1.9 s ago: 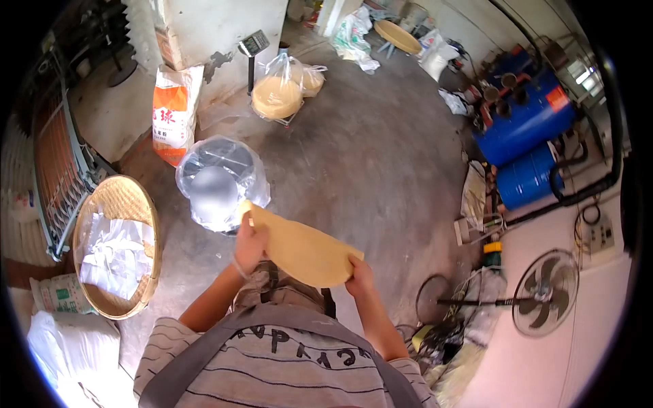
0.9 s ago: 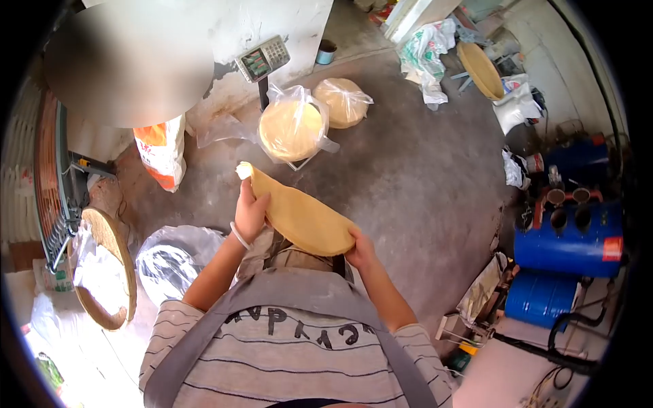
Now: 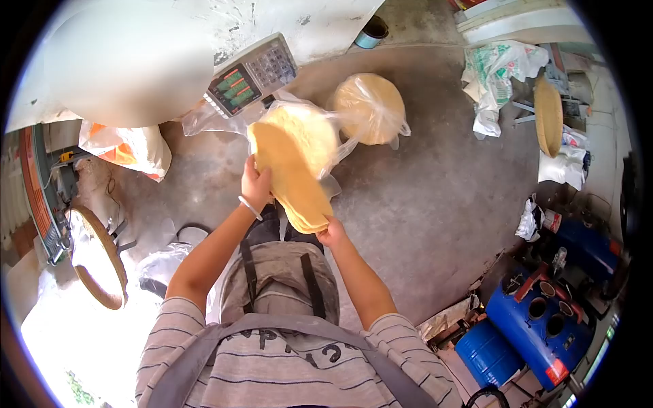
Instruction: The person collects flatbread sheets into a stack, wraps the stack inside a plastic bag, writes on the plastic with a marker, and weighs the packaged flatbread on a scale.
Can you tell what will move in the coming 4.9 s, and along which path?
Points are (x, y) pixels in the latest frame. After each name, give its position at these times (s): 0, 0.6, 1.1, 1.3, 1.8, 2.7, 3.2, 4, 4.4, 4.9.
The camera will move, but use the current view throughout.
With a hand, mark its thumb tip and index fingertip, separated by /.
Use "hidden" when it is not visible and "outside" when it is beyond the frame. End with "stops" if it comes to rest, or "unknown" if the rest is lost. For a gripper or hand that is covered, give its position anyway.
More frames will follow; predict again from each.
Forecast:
thin bunch of round flatbread sheets: (288, 178) (291, 133) (292, 140) (293, 142) (294, 142) (294, 142) (294, 142) (294, 142) hidden hidden
left hand: (268, 168)/(260, 154) (264, 163)/(263, 161) (262, 170)/(261, 173) (260, 174)/(256, 177) (284, 213)/(277, 198) (271, 214)/(262, 201) (230, 233)/(229, 231) (410, 199)/(409, 204) (451, 155)/(448, 158) (538, 183)/(535, 182)
right hand: (321, 211)/(315, 208) (322, 162)/(324, 161) (317, 165)/(318, 167) (314, 177)/(319, 177) (295, 200)/(294, 195) (300, 191)/(301, 189) (362, 259)/(363, 259) (465, 259)/(461, 259) (475, 276)/(473, 276) (486, 267)/(485, 266)

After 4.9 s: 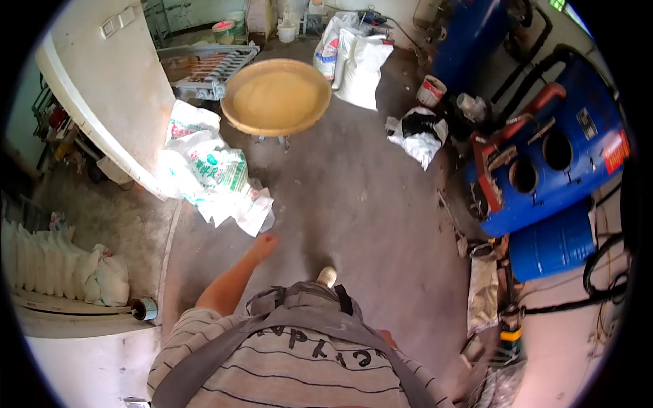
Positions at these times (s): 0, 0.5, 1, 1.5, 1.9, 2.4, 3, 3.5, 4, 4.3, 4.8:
single round flatbread sheet: hidden hidden hidden hidden hidden (289, 101) (289, 101) (290, 108) (285, 86) (297, 55) (318, 36)
left hand: (273, 242)/(273, 243) (263, 270)/(259, 272) (321, 78)/(321, 81) (335, 123)/(336, 127) (321, 65)/(321, 67) (340, 73)/(337, 77) (307, 107)/(308, 109) (303, 117)/(306, 120) (293, 91)/(297, 95) (310, 48)/(309, 49) (348, 23)/(344, 20)
right hand: (376, 333)/(374, 335) (376, 171)/(374, 174) (407, 143)/(407, 144) (389, 91)/(389, 92) (362, 64)/(362, 67) (370, 66)/(370, 67) (335, 52)/(336, 54) (343, 53)/(345, 55) (324, 52)/(326, 54) (316, 52)/(318, 54) (313, 42)/(314, 45)

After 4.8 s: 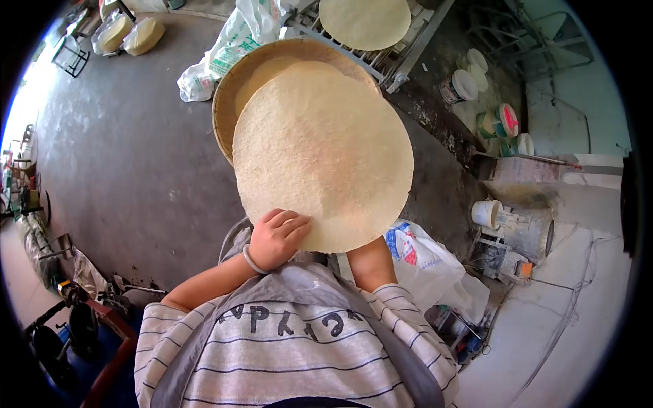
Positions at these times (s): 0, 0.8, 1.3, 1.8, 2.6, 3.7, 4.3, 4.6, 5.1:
single round flatbread sheet: (322, 159) (203, 221) (98, 234) (65, 168) (69, 114) (72, 42) (79, 25) (87, 22) (93, 23)
clear plastic bag of stacked flatbread: (112, 34) (112, 34) (112, 34) (112, 34) (112, 34) (112, 34) (112, 34) (113, 34) (126, 32)
left hand: (298, 235)/(307, 224) (168, 237)/(167, 235) (84, 257)/(82, 256) (42, 205)/(43, 204) (57, 140)/(61, 138) (61, 55)/(62, 56) (72, 29)/(72, 29) (80, 27)/(81, 27) (84, 26)/(85, 27)
right hand: (327, 154)/(317, 154) (253, 192)/(251, 200) (171, 210)/(187, 197) (94, 146)/(95, 148) (66, 86)/(68, 88) (75, 25)/(75, 26) (90, 29)/(92, 30) (99, 30)/(102, 29) (111, 30)/(113, 30)

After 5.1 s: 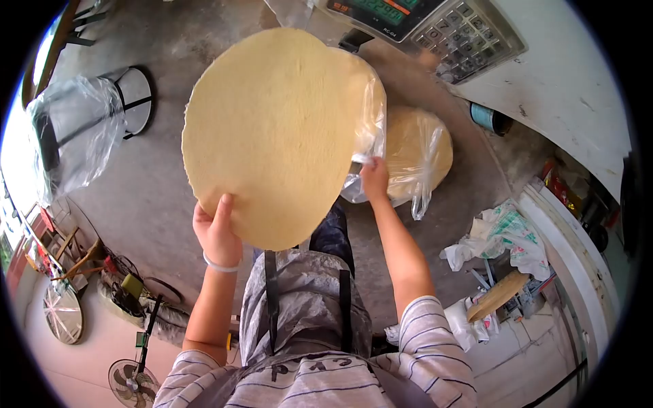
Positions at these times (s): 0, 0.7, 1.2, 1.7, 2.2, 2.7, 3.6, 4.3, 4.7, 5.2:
single round flatbread sheet: (268, 139) (311, 163) (314, 123) (321, 111) (324, 109) (319, 109) (319, 109) (322, 146) (199, 370) hidden
clear plastic bag of stacked flatbread: (367, 122) (314, 102) (318, 118) (313, 117) (313, 115) (317, 117) (320, 116) (318, 155) (199, 374) hidden
left hand: (228, 198)/(227, 190) (280, 185)/(277, 180) (279, 166)/(277, 160) (284, 144)/(284, 143) (289, 147)/(286, 151) (243, 122)/(240, 114) (308, 158)/(300, 161) (251, 264)/(264, 272) unknown
right hand: (367, 167)/(371, 162) (399, 184)/(393, 182) (407, 201)/(404, 197) (384, 201)/(384, 197) (359, 208)/(358, 203) (340, 215)/(342, 208) (376, 172)/(360, 183) (389, 261)/(374, 268) unknown

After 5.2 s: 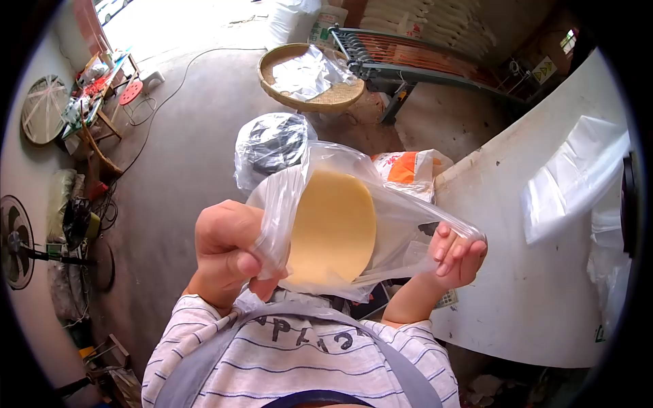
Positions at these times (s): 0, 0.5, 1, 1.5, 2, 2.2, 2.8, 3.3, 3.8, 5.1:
single round flatbread sheet: (326, 228) (282, 105) (269, 95) (263, 108) (261, 94) (265, 104) (267, 102) (271, 127) stops
clear plastic bag of stacked flatbread: (332, 222) (287, 79) (264, 73) (260, 93) (263, 89) (265, 95) (273, 99) (273, 132) (270, 111) (272, 123)
left hand: (245, 263)/(268, 268) (221, 27)/(236, 46) (262, 28)/(259, 28) (282, 40)/(281, 37) (266, 70)/(261, 68) (265, 61)/(267, 61) (262, 63)/(263, 58) (229, 103)/(231, 99) (251, 99)/(255, 90) (279, 97)/(282, 100)
right hand: (484, 245)/(456, 255) (362, 37)/(349, 52) (287, 31)/(288, 32) (265, 65)/(265, 60) (270, 64)/(265, 70) (267, 71)/(269, 71) (279, 75)/(278, 72) (311, 133)/(310, 133) (258, 97)/(264, 92) (279, 96)/(279, 93)

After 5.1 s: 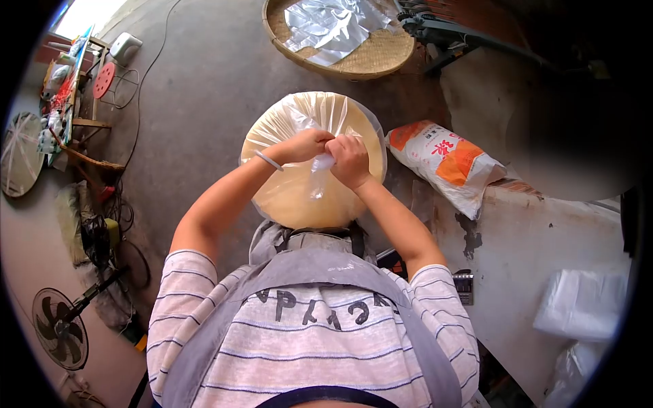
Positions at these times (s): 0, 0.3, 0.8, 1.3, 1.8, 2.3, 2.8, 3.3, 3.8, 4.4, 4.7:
black and silver marker: hidden hidden hidden hidden hidden hidden hidden hidden (302, 252) (247, 145) (276, 147)
black marker cap: hidden hidden hidden hidden hidden hidden hidden hidden (289, 287) (266, 184) (282, 190)
left hand: (328, 146)/(331, 146) (324, 155)/(323, 155) (286, 167)/(282, 144) (290, 200)/(274, 177) (278, 228)/(272, 223) (309, 248)/(302, 247) (272, 254)/(269, 252) (252, 279)/(254, 271) (293, 292)/(294, 303) (273, 187)/(265, 180) (286, 192)/(280, 183)
right hand: (331, 155)/(331, 154) (335, 160)/(336, 156) (353, 135)/(348, 124) (312, 109)/(320, 87) (332, 156)/(336, 134) (336, 273)/(330, 263) (288, 274)/(284, 266) (269, 294)/(272, 285) (283, 271)/(295, 271) (246, 141)/(239, 143) (264, 151)/(266, 149)

